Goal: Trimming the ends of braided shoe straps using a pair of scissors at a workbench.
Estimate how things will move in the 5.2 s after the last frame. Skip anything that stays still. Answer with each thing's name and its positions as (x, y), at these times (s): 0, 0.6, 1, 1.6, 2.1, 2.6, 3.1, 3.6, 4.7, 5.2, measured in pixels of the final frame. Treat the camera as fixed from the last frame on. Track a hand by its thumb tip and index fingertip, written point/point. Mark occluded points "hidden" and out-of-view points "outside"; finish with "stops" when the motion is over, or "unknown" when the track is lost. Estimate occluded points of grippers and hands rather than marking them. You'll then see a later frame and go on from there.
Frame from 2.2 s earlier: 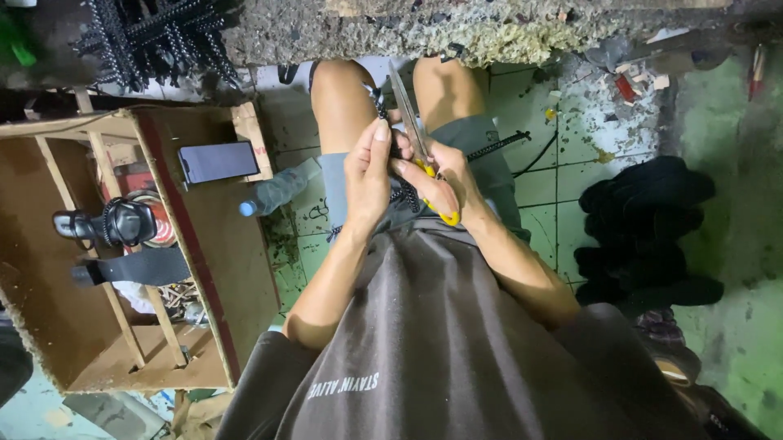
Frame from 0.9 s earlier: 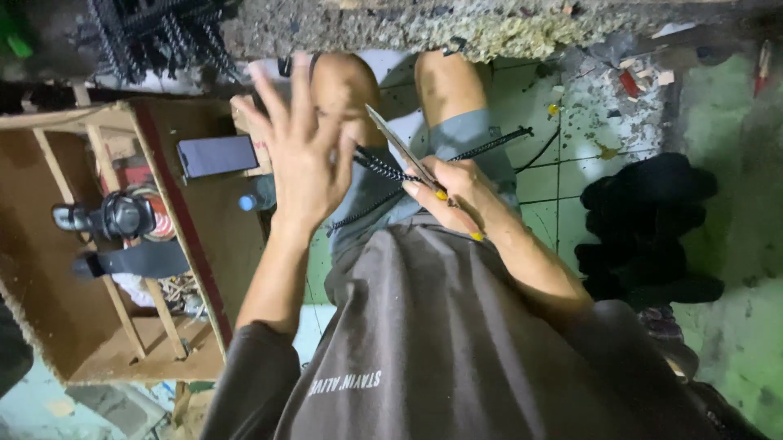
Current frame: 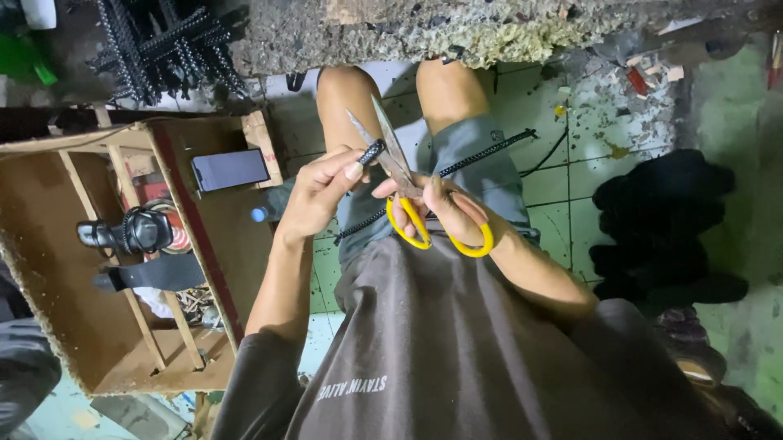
yellow-handled scissors: (410, 187) (468, 173) (519, 175) (544, 184) (534, 183) (530, 178) (530, 175) (615, 202) (435, 163) (466, 170)
black braided shoe strap: (549, 153) (549, 153) (549, 153) (549, 153) (549, 153) (549, 153) (557, 159) (656, 135) (387, 164) (400, 203)
black braided shoe strap: (448, 170) (448, 170) (448, 170) (504, 149) (505, 170) (489, 181) (487, 189) (515, 194) (402, 199) (402, 199)
left hand: (359, 167)/(376, 156) (258, 99)/(259, 95) unknown
right hand: (426, 179)/(377, 193) (495, 169)/(433, 186) (549, 169)/(491, 177) (538, 176)/(545, 194) (539, 195)/(532, 180) (529, 193)/(533, 169) (528, 173)/(529, 175) (623, 194)/(589, 203) (454, 141)/(415, 151) (440, 189)/(436, 161)

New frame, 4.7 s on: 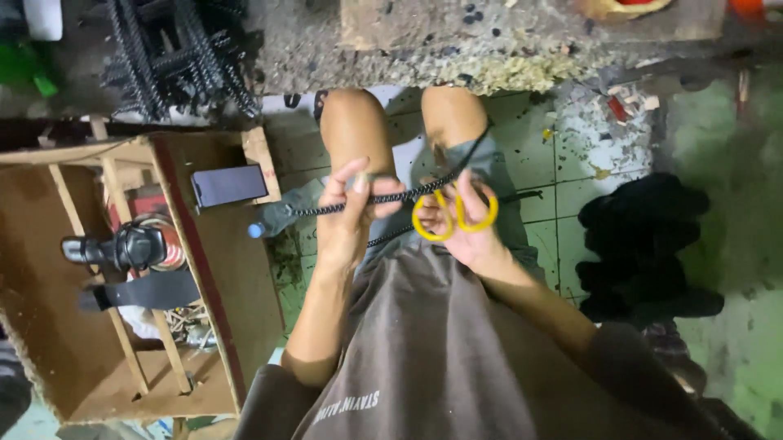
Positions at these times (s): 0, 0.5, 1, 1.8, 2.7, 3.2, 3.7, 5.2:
yellow-handled scissors: (448, 189) (482, 198) (462, 189) (435, 186) (473, 165) (455, 184) (451, 176) (434, 194)
black braided shoe strap: (410, 193) (418, 233) (402, 226) (425, 212) (487, 265) (413, 186) (440, 154) (375, 173)
left hand: (360, 180)/(361, 158) (344, 174)/(340, 160) (365, 165)/(373, 150) (421, 163)/(410, 149) (461, 267)/(466, 258) (404, 162)/(400, 153) (428, 170)/(421, 157) (329, 127)/(322, 115)
right hand: (467, 169)/(428, 178) (457, 216)/(452, 189) (441, 205)/(443, 179) (439, 196)/(425, 184) (468, 166)/(456, 170) (431, 202)/(435, 184) (452, 181)/(434, 164) (403, 218)/(413, 193)

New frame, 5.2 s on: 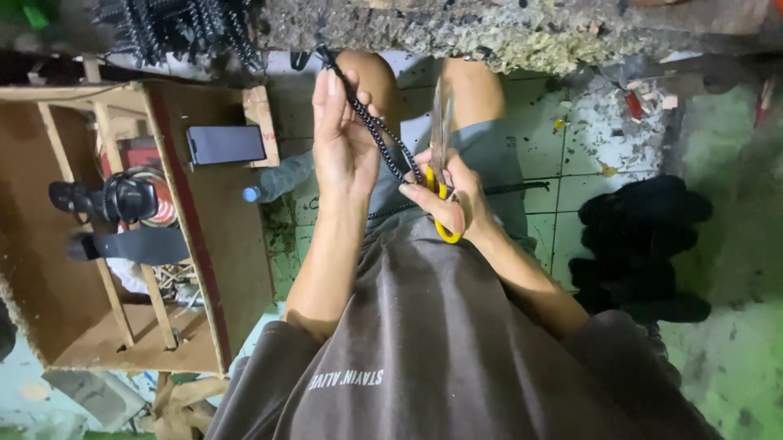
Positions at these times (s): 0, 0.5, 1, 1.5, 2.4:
yellow-handled scissors: (439, 169) (440, 172) (441, 174) (436, 185) (428, 202)
black braided shoe strap: (382, 137) (375, 133) (370, 129) (365, 141) (349, 126)
left hand: (336, 86)/(329, 73) (332, 95)/(326, 84) (327, 92)/(323, 87) (319, 95)/(302, 97) (340, 133)/(363, 145)
right hand: (405, 192)/(417, 166) (415, 185)/(414, 167) (414, 181)/(417, 172) (404, 187)/(405, 171) (436, 202)/(400, 197)

